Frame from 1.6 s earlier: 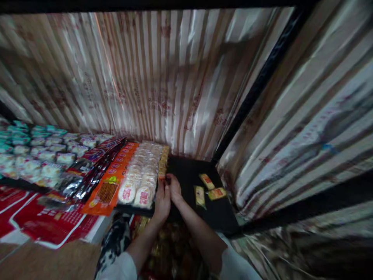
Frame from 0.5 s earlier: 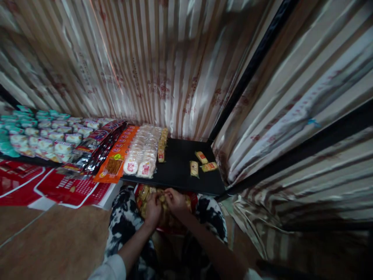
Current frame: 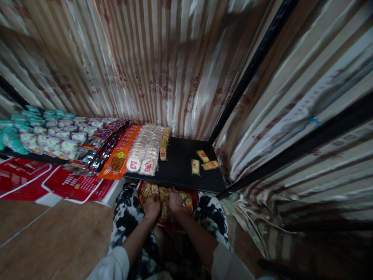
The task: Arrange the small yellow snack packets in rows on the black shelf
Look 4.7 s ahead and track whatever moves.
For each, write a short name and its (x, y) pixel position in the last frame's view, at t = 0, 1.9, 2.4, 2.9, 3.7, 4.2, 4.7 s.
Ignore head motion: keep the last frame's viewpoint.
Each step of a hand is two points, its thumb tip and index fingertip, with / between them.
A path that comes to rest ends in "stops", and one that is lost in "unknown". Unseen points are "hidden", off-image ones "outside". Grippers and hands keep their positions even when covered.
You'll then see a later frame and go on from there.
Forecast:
small yellow snack packet: (203, 156) (203, 156) (203, 156) (203, 156) (194, 144) (181, 141) (174, 135)
left hand: (157, 201)/(159, 195) (177, 138)/(177, 136) unknown
right hand: (167, 198)/(167, 192) (177, 135)/(178, 135) (176, 136)/(176, 136) (189, 139)/(188, 138) (192, 145)/(196, 143) (184, 141)/(184, 138) (177, 136)/(177, 134)

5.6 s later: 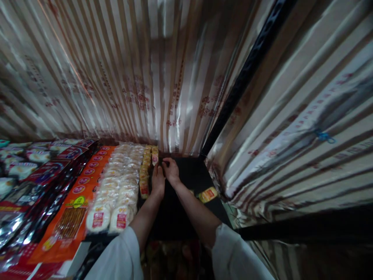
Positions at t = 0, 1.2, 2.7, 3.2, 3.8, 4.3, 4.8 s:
small yellow snack packet: (192, 193) (187, 217) (163, 168) (156, 162) stops
small yellow snack packet: (207, 195) (207, 195) (207, 195) (207, 195) (207, 195) (200, 204) (186, 224)
left hand: (160, 168)/(159, 163) (182, 217)/(184, 213) unknown
right hand: (165, 163)/(163, 161) (187, 230)/(185, 215) (164, 168)/(163, 164) (157, 163)/(157, 156) (164, 171)/(163, 165) (204, 211)/(199, 199) (191, 229)/(190, 225)

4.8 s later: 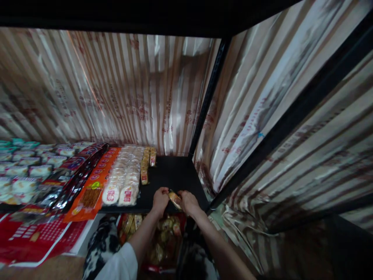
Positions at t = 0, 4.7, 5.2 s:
small yellow snack packet: (175, 199) (151, 164) (151, 164)
left hand: (169, 194)/(169, 190) (136, 272)/(141, 272) (133, 225)/(131, 218)
right hand: (177, 199)/(177, 198) (167, 277)/(164, 277) (142, 224)/(137, 221)

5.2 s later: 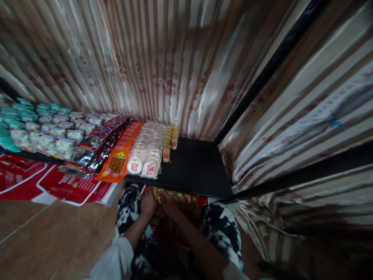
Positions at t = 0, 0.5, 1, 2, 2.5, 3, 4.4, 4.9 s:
small yellow snack packet: hidden (157, 198) (171, 189) (175, 144) stops
left hand: (154, 196)/(152, 189) (156, 203)/(153, 194) (169, 197)/(169, 187) (179, 152)/(175, 149) (178, 153)/(175, 150) (181, 157)/(178, 154) (161, 204)/(163, 199) (164, 209)/(163, 200)
right hand: (162, 197)/(157, 193) (162, 200)/(158, 196) (170, 197)/(170, 191) (177, 149)/(177, 145) (179, 150)/(177, 145) (180, 155)/(180, 150) (166, 197)/(164, 194) unknown

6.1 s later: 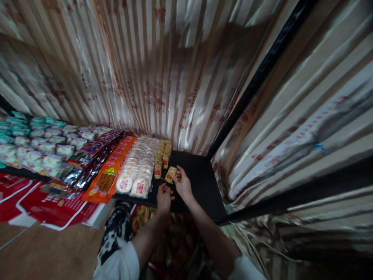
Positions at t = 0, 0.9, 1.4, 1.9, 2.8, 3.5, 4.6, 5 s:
small yellow snack packet: (171, 175) (165, 165) stops
small yellow snack packet: hidden hidden hidden (147, 232) (160, 224) (159, 179) stops
left hand: (168, 187)/(167, 183) (166, 176)/(166, 169) (164, 195)/(167, 191) (143, 236)/(146, 227) unknown
right hand: (173, 175)/(176, 167) (168, 169)/(167, 167) (171, 182)/(169, 178) (153, 241)/(150, 232) (168, 221)/(166, 211) (162, 184)/(161, 177) (160, 182)/(162, 173) (165, 218)/(161, 214)

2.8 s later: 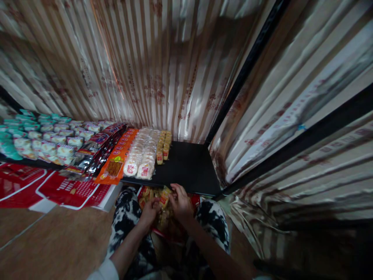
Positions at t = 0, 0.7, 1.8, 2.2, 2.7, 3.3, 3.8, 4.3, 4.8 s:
small yellow snack packet: (164, 198) (162, 164) (160, 162) (159, 163) (159, 163) (159, 163) (159, 163) hidden hidden
small yellow snack packet: hidden hidden hidden hidden hidden (163, 203) (164, 180) (162, 165) (158, 164)
right hand: (171, 195)/(169, 187) (165, 168)/(164, 162) (163, 166)/(164, 159) (169, 195)/(165, 193) (170, 205)/(167, 200) (168, 203)/(167, 200) (165, 186)/(167, 181) (165, 169)/(165, 165) (161, 167)/(162, 160)

